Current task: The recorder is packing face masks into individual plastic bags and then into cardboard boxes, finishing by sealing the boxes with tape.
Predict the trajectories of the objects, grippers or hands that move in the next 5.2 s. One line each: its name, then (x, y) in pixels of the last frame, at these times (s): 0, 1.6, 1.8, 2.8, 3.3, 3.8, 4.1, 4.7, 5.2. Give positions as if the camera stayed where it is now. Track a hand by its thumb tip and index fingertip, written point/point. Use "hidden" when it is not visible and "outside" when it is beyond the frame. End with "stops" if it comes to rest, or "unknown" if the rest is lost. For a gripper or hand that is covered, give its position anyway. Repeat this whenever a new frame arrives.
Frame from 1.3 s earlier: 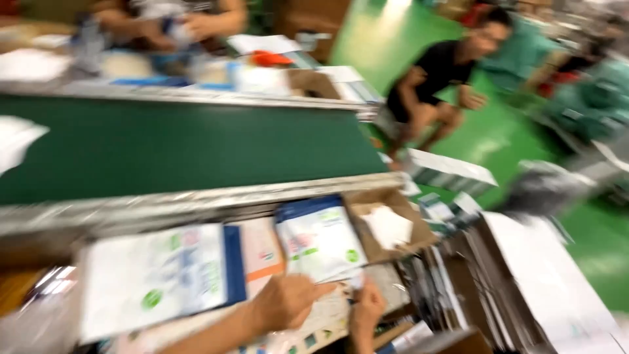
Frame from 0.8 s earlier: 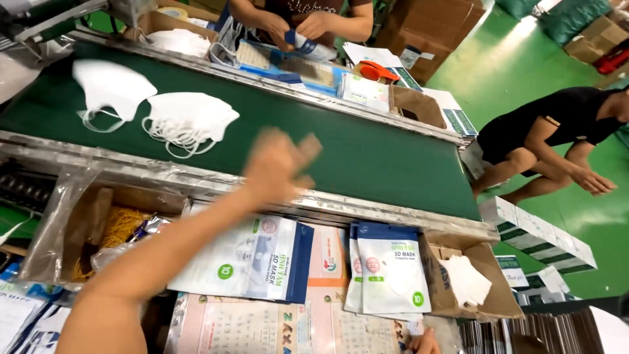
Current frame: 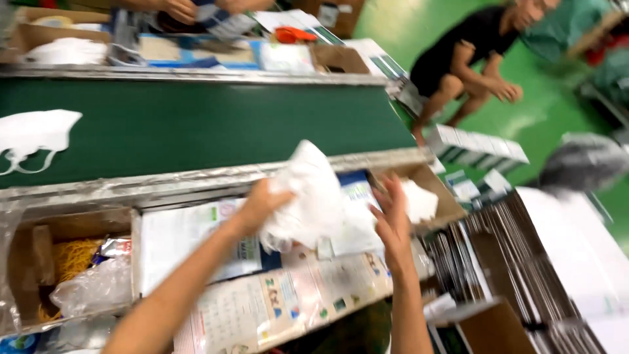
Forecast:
stack of white face masks: (305, 200) (330, 304) (349, 311) (338, 312) (398, 317) (379, 321) (363, 317) (348, 312) (343, 270)
white and blue mask bag: (206, 244) (206, 244) (206, 244) (206, 244) (249, 276) (244, 275) (242, 270) (250, 270) (294, 292)
left hand: (292, 197)/(298, 188) (287, 289)/(288, 267) (319, 311)/(313, 266) (305, 278)/(302, 249) (293, 283)/(287, 266) (288, 276)/(285, 257) (283, 270)/(282, 261) (287, 275)/(288, 272) (304, 258)/(303, 220)
right hand: (377, 219)/(392, 177) (325, 308)/(328, 291) (330, 305)/(333, 292) unknown

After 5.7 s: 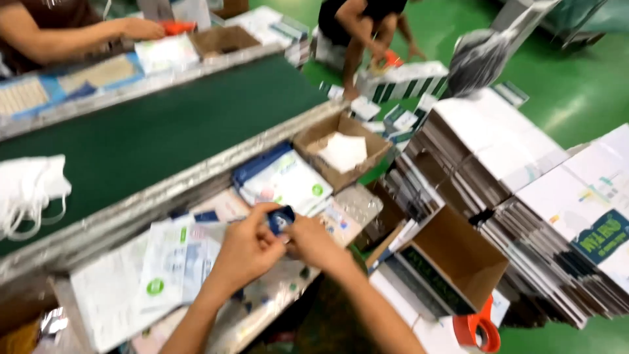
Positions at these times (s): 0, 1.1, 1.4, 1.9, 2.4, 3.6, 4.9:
stack of white face masks: (30, 192) (30, 192) (30, 192) (42, 164) (265, 217) (296, 265) (293, 255)
white and blue mask bag: (273, 236) (296, 231) (277, 169) (278, 180) (288, 194) stops
left hand: (275, 237)/(267, 207) (284, 213)/(281, 214) (222, 151)/(196, 136) (80, 170)/(50, 157) (257, 217)/(248, 193) (300, 273)/(276, 239) (234, 251)/(231, 251)
right hand: (291, 243)/(283, 233) (311, 220)/(318, 202) (287, 183)/(309, 138) (280, 177)/(281, 155) (279, 199)/(284, 161) (297, 272)/(298, 243) (285, 285)/(298, 245)

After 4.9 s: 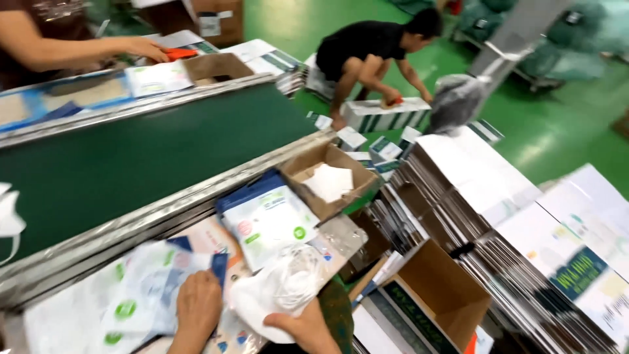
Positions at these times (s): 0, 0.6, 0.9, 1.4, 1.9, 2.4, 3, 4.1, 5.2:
stack of white face masks: (277, 290) (227, 254) (198, 273) hidden hidden hidden hidden hidden hidden
white and blue mask bag: (162, 290) (173, 276) (166, 289) (234, 276) (250, 281) (248, 326) (258, 226) (287, 262) (265, 216)
bunch of filled mask bags: hidden hidden hidden hidden hidden hidden hidden (285, 244) (367, 274)
left hand: (214, 283)/(210, 282) (165, 284)/(156, 261) (195, 272)/(152, 238) (228, 292)/(216, 261) (247, 284)/(246, 268) (255, 304)/(256, 295) (223, 207)/(216, 205) (279, 293)/(232, 228) (264, 223)/(252, 206)
right hand: (267, 323)/(283, 279) (226, 278)/(225, 261) (219, 268)/(214, 248) (251, 290)/(248, 284) (265, 292)/(257, 283) (273, 306)/(274, 286) (280, 236)/(299, 200) (295, 286)/(301, 249) (364, 260)/(338, 244)

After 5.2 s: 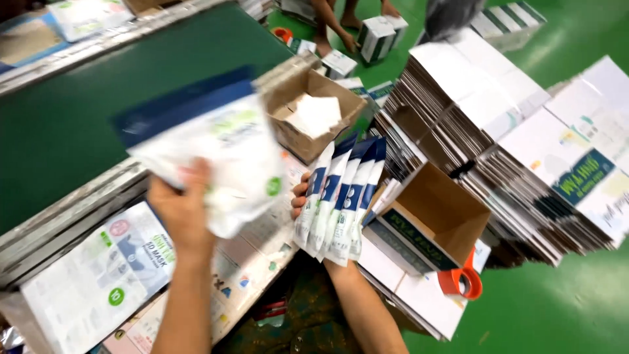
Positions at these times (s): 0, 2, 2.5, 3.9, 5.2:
white and blue mask bag: (208, 152) (248, 156) stops
bunch of filled mask bags: (339, 200) hidden hidden (428, 253) (428, 253)
left hand: (212, 160)/(197, 145) (293, 259)/(286, 261) (194, 247)/(165, 223) (186, 262)/(174, 244) outside
right hand: (336, 187)/(308, 174) (331, 228)/(333, 217) (208, 199)/(203, 203) (202, 237)/(210, 242) (219, 218)/(221, 228)

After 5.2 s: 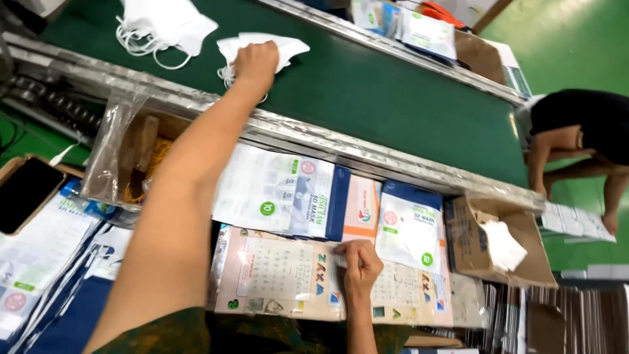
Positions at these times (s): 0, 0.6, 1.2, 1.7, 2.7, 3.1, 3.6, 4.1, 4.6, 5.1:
stack of white face masks: (260, 57) (368, 253) (368, 247) (323, 231) (365, 287) (411, 283) (373, 258) (360, 257) hidden hidden
white and blue mask bag: (280, 193) (280, 193) (280, 193) (280, 193) (280, 193) (270, 201) (315, 220) (359, 281) (359, 310) (397, 328)
left hand: (268, 65)/(265, 47) (347, 213)/(350, 189) (349, 275)/(344, 253) (311, 269)/(312, 254) (365, 288)/(376, 273) (327, 207)/(323, 202) (338, 238)/(342, 232) (385, 278)/(393, 234) (361, 308)/(378, 276) (397, 303)/(397, 293)
right hand: (352, 243)/(344, 251) (389, 247)/(398, 210) (392, 276)/(407, 262) (392, 260)/(413, 240) (347, 289)/(368, 265) (384, 292)/(405, 271) (358, 273)/(369, 253) (367, 274)/(378, 259) (368, 320)/(367, 306) (403, 312)/(414, 310)

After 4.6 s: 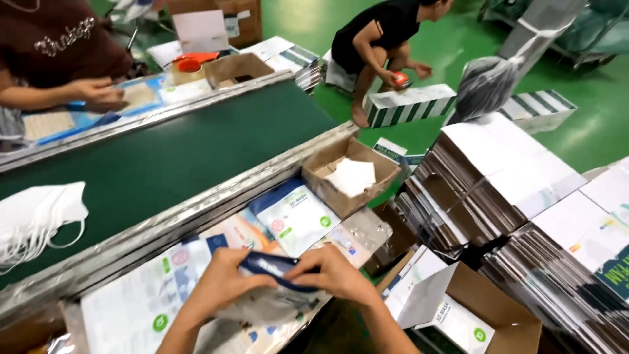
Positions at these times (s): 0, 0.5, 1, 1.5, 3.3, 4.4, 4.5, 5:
stack of white face masks: (39, 221) (39, 221) (39, 221) (62, 184) (311, 277) (332, 240) (331, 239) (328, 244)
white and blue mask bag: (265, 287) (278, 273) (248, 207) (246, 199) (186, 255) stops
white and blue mask bag: (147, 300) (147, 300) (147, 300) (147, 300) (147, 300) (150, 293) (169, 283) (198, 274)
left hand: (279, 283)/(277, 252) (294, 257)/(291, 251) (211, 190)/(177, 162) (87, 188)/(75, 181) (290, 297)/(288, 284) (249, 233)/(235, 232) (254, 249)/(244, 248) (248, 258)/(247, 253)
right hand: (295, 287)/(289, 278) (305, 259)/(308, 251) (286, 218)/(307, 173) (288, 210)/(292, 189) (341, 266)/(343, 240) (321, 251)/(333, 222) (323, 251)/(338, 219) (319, 258)/(330, 233)

